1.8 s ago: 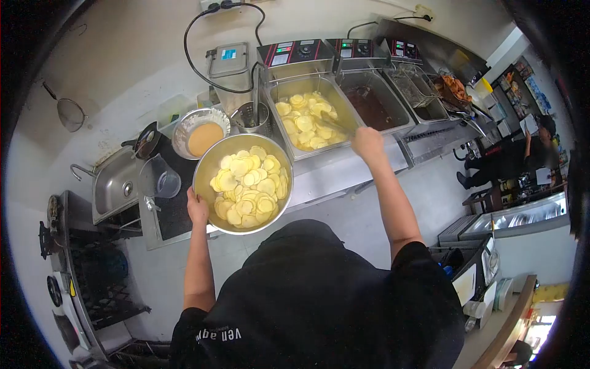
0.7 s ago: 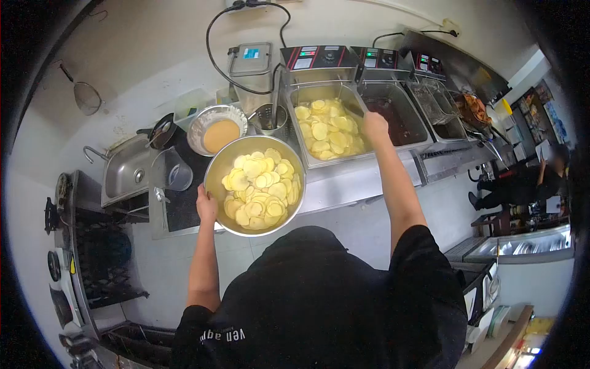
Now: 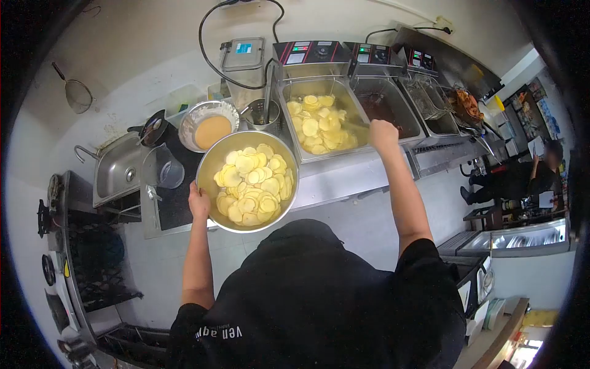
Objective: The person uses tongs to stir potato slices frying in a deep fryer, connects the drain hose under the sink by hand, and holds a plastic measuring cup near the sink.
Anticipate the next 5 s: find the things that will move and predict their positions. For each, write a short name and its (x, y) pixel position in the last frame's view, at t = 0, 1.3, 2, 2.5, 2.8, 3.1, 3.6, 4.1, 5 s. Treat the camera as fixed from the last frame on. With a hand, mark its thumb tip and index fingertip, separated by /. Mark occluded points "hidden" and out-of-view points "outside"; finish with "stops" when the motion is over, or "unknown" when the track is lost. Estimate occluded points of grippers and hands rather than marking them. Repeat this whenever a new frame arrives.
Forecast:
metal tongs: (357, 124) (369, 125) (349, 138) (345, 134) (355, 129) (361, 130) (360, 129) (363, 127) (362, 134)
right hand: (374, 131)/(375, 131) (387, 137)/(393, 138) (367, 150)/(372, 149) (359, 144)/(366, 145) (372, 141)/(378, 143) (375, 142)/(379, 151) (372, 140)/(379, 143) (374, 139)/(378, 140) (382, 146)/(384, 150)

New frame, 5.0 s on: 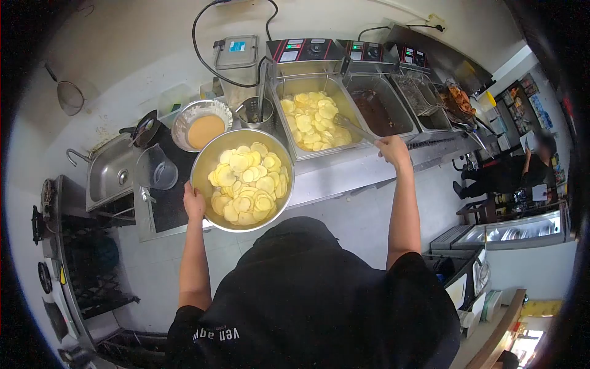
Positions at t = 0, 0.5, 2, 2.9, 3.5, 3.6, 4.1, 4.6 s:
metal tongs: (357, 130) (355, 131) (361, 132) (324, 127) (318, 137) (314, 137) (286, 162) (282, 129)
left hand: (196, 189)/(192, 179) (196, 188)/(192, 179) (196, 188)/(192, 179) (195, 190)/(190, 182) (194, 189)/(190, 182) (195, 189)/(191, 182) (195, 189)/(188, 182) (199, 203)/(188, 198)
right hand: (377, 142)/(379, 146) (374, 142)/(376, 145) (374, 145)/(379, 144) (346, 153)/(350, 145) (337, 164)/(342, 158) (335, 165)/(339, 158) (314, 180)/(314, 167) (306, 144)/(307, 138)

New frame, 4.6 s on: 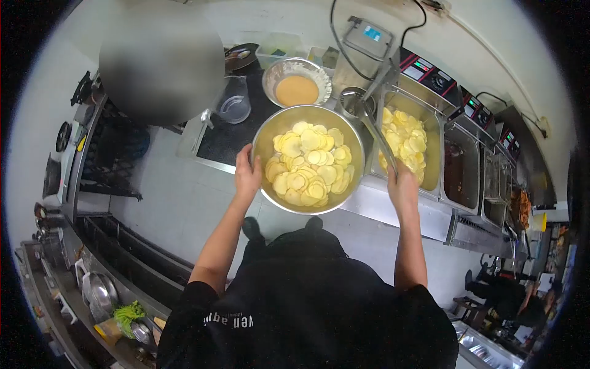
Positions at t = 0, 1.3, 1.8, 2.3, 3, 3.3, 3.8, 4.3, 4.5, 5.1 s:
metal tongs: (379, 140) hidden (346, 107) stops
clear plastic measuring cup: (230, 101) (228, 94) (203, 83) (190, 82) (186, 83) (184, 83) (182, 83) (173, 83) (163, 83) (167, 78)
left hand: (257, 157)/(249, 146) (130, 166)/(125, 158) (126, 141)/(122, 135) (136, 107)/(134, 102) (135, 105)/(137, 99) stops
right hand: (391, 168)/(395, 163) (218, 91)/(215, 95) (193, 70)/(195, 78) (176, 67)/(183, 71) (173, 68)/(177, 76) (171, 68)/(176, 76) (168, 69)/(174, 75) (159, 72)/(165, 76) (149, 71)/(156, 75) (158, 63)/(162, 71)

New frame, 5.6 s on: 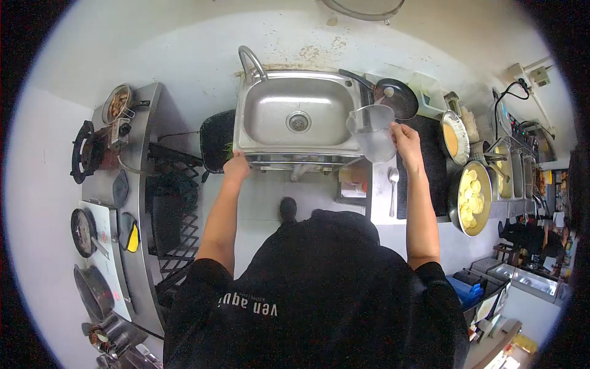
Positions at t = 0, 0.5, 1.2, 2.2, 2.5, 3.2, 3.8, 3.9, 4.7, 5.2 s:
clear plastic measuring cup: (372, 132) (373, 134) (401, 135) (397, 131) stops
right hand: (392, 125)/(391, 136) (393, 126)/(392, 140) (429, 148)/(417, 154) (421, 148)/(409, 156) (419, 148)/(408, 156) (420, 142)/(411, 149) (401, 154)/(401, 155) (365, 167)/(366, 167) (294, 179)/(295, 179) (289, 171)/(302, 168)

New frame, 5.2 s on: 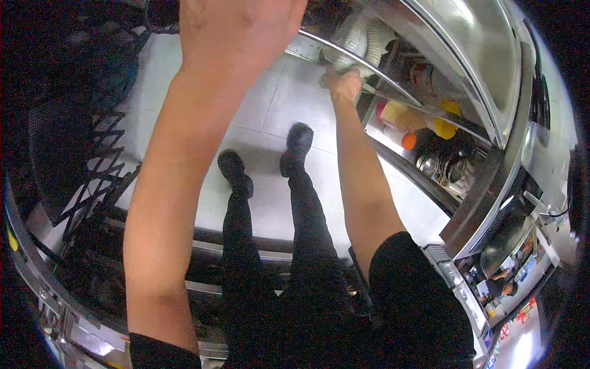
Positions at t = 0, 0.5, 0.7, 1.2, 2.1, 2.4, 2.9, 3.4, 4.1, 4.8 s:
white corrugated drain hose: (347, 57) (346, 61) (344, 63) (347, 65) (358, 73) (362, 78) (362, 79) (366, 75) (376, 73) (369, 67)
right hand: (325, 66)/(348, 72) (358, 70)/(362, 79) (363, 65)/(360, 69) (364, 64)/(367, 65) (383, 62)/(367, 60) (385, 61)/(367, 57) (386, 64)/(367, 60) (388, 61)/(377, 57) (402, 73)/(395, 72) (386, 75)/(379, 71)

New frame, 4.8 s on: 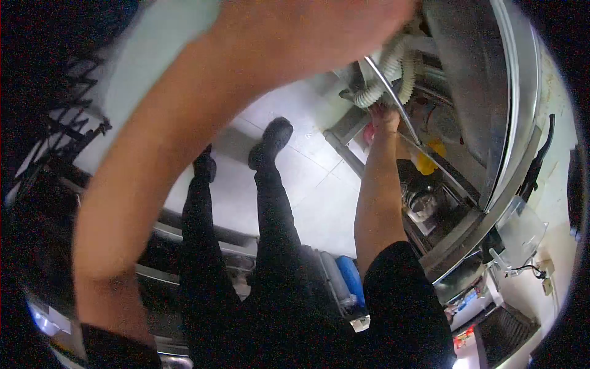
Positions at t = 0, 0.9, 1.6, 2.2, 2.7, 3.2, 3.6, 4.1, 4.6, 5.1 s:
white corrugated drain hose: (378, 88) (370, 96) (363, 85) (362, 90) stops
right hand: (393, 101)/(386, 95) (390, 102)/(386, 101) (381, 94)/(382, 93) (395, 104)/(386, 98) (395, 105)/(385, 99) (386, 133)/(361, 125) (448, 211)/(434, 191) (510, 286)/(509, 276) (510, 304)/(508, 293) (503, 314)/(502, 301)

